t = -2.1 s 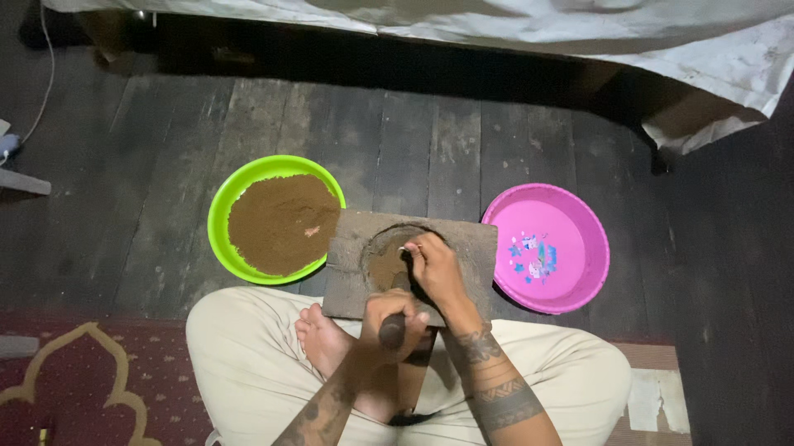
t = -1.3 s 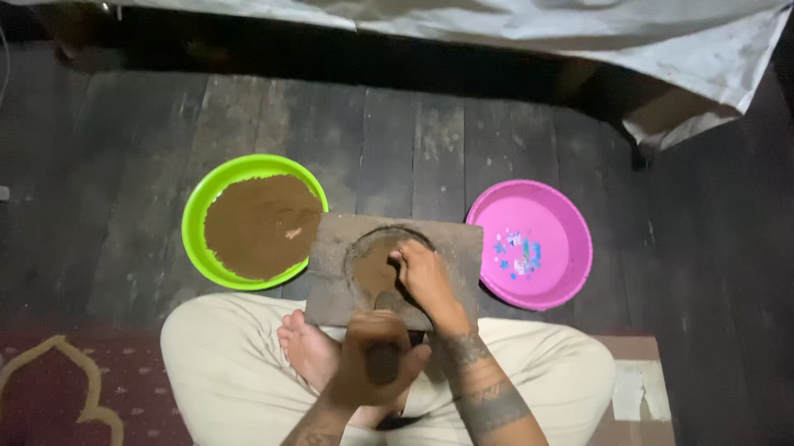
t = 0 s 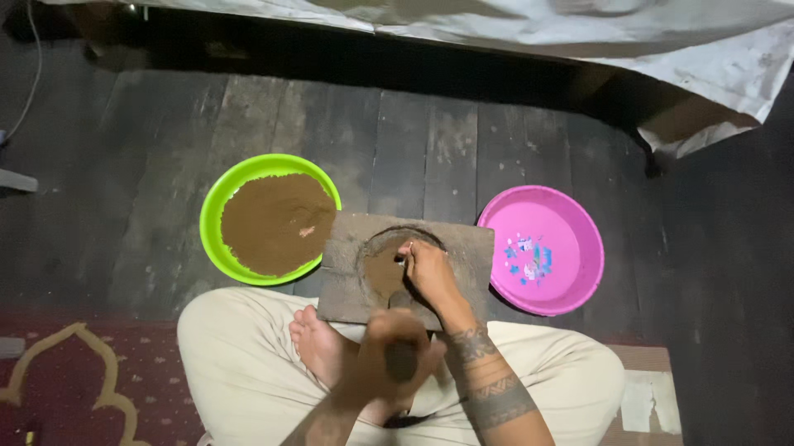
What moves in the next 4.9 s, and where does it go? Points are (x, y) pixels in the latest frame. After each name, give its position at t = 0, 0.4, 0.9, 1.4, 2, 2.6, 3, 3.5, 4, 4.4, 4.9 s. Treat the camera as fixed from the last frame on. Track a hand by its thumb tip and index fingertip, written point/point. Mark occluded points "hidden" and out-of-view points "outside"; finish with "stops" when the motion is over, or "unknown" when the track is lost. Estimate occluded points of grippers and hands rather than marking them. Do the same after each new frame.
dark wooden pestle: (401, 337) (400, 336) (401, 321) (403, 327) (401, 329) (403, 328) (395, 322) (399, 335) (396, 338) (400, 333) (402, 331)
left hand: (446, 345)/(420, 362) (443, 345)/(414, 362) (443, 328)/(415, 347) (445, 340)/(422, 360) (441, 336)/(417, 364) (444, 338)/(420, 354) (433, 326)/(407, 344) (446, 342)/(417, 371) (438, 347)/(418, 347) (445, 343)/(416, 362) (447, 345)/(414, 361)

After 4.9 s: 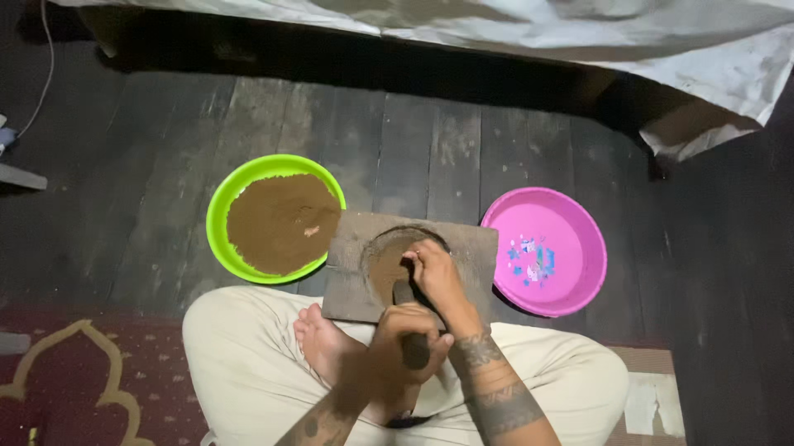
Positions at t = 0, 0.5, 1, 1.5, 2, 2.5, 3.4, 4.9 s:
dark wooden pestle: (409, 325) (408, 316) (395, 314) (403, 319) (402, 314) (398, 316) (398, 328) (412, 319)
left hand: (453, 339)/(420, 354) (450, 327)/(419, 347) (433, 319)/(406, 337) (443, 331)/(412, 343) (443, 326)/(414, 341) (433, 321)/(414, 320) (440, 332)/(408, 350) (455, 329)/(426, 343)

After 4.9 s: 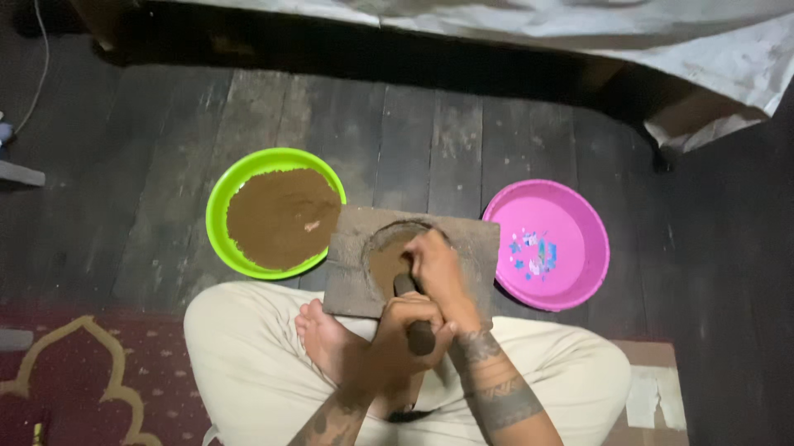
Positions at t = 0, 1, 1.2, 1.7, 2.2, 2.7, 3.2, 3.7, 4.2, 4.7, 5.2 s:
dark wooden pestle: (413, 316) (399, 313) (409, 334) (409, 322) (407, 319) (414, 318) (409, 313) (410, 315) (409, 315) (409, 311) (412, 319)
small metal spoon: (406, 251) (409, 233) (400, 255) (403, 254) (403, 252) (404, 243) (416, 237) (413, 236) (410, 247) (418, 243) (397, 261)
left hand: (457, 326)/(427, 340) (437, 322)/(411, 343) (459, 352)/(428, 364) (455, 333)/(422, 348) (456, 327)/(429, 348) (457, 333)/(431, 346) (448, 322)/(419, 338) (450, 329)/(417, 342) (450, 325)/(422, 342) (448, 322)/(421, 335) (450, 330)/(429, 342)
right hand: (415, 246)/(408, 254) (423, 236)/(414, 236) (402, 252)/(403, 260) (410, 249)/(407, 255) (411, 249)/(407, 254) (418, 244)/(408, 248) (428, 238)/(421, 242) (423, 239)/(418, 243) (421, 241)/(415, 247) (422, 237)/(421, 242) (409, 253)/(396, 256)

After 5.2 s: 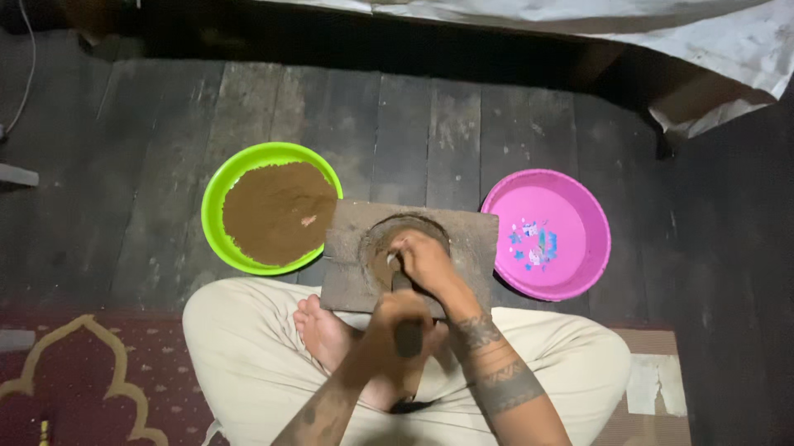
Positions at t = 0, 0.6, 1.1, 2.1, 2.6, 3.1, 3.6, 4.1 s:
dark wooden pestle: (406, 316) (399, 314) (404, 313) (407, 333) (404, 327) (409, 323) (409, 321) (415, 320)
small metal spoon: (392, 256) (411, 238) (394, 247) (392, 253) (409, 237) (391, 256) (402, 246) (395, 242)
left hand: (444, 326)/(422, 339) (439, 322)/(412, 338) (446, 324)/(420, 341) (457, 353)/(421, 360) (451, 338)/(420, 351) (455, 342)/(427, 349) (458, 338)/(427, 348) (460, 337)/(436, 347)
right hand: (404, 248)/(391, 252) (412, 236)/(413, 242) (405, 243)/(396, 246) (397, 247)/(393, 257) (412, 236)/(418, 247) (394, 253)/(389, 257) (404, 243)/(406, 250) (413, 251)/(398, 251)

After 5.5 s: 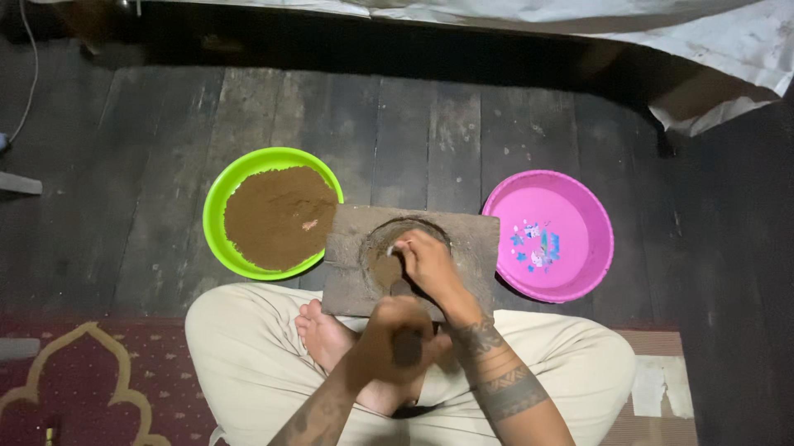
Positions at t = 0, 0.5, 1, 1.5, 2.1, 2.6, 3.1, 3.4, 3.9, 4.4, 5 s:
dark wooden pestle: (404, 323) (407, 339) (400, 331) (408, 329) (416, 339) (413, 325) (400, 317) (402, 327) (408, 334) (415, 341) (404, 336)
left hand: (448, 340)/(423, 345) (456, 357)/(416, 367) (447, 345)/(418, 358) (458, 348)/(425, 355) (468, 356)/(427, 366) (464, 340)/(433, 354) (441, 326)/(416, 344) (445, 342)/(425, 358) (456, 358)/(427, 362) (464, 369)/(423, 374) (452, 355)/(419, 362)
right hand: (399, 244)/(398, 248) (404, 244)/(408, 255) (406, 242)/(414, 255) (393, 255)/(393, 263) (408, 242)/(414, 251) (400, 250)/(397, 256) (405, 243)/(402, 254) (406, 245)/(402, 247) (407, 239)/(416, 256) (397, 246)/(398, 255) (402, 243)/(409, 256)

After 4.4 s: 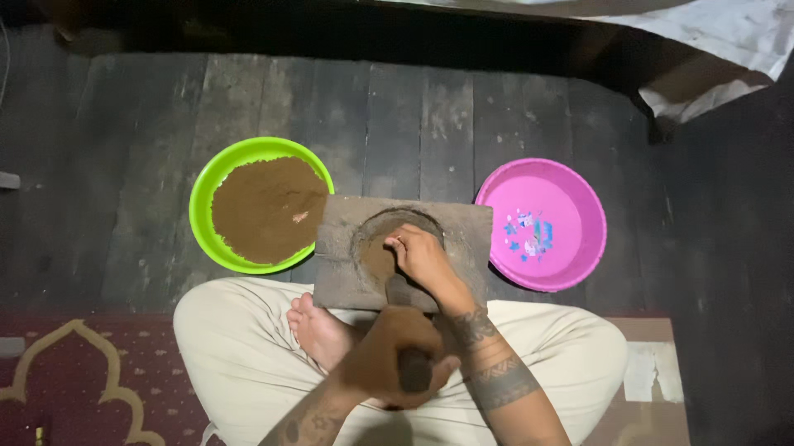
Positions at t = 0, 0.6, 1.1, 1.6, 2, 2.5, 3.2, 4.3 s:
dark wooden pestle: (407, 336) (396, 331) (395, 327) (395, 317) (367, 306) (372, 306) stops
small metal spoon: (388, 244) (393, 238) (385, 247) (398, 244) (396, 243) (405, 243) (402, 236) (399, 243)
left hand: (458, 364)/(416, 369) (445, 350)/(412, 358) (443, 345)/(414, 353) (436, 332)/(399, 344) (397, 310)/(373, 332) (401, 311)/(373, 329) (402, 311)/(370, 332) (402, 311)/(380, 330)
right hand: (389, 238)/(390, 247) (394, 235)/(402, 248) (390, 240)/(386, 249) (401, 241)/(401, 244) (396, 238)/(400, 243) (398, 239)/(402, 239) (405, 230)/(403, 234) (402, 244)/(398, 246)

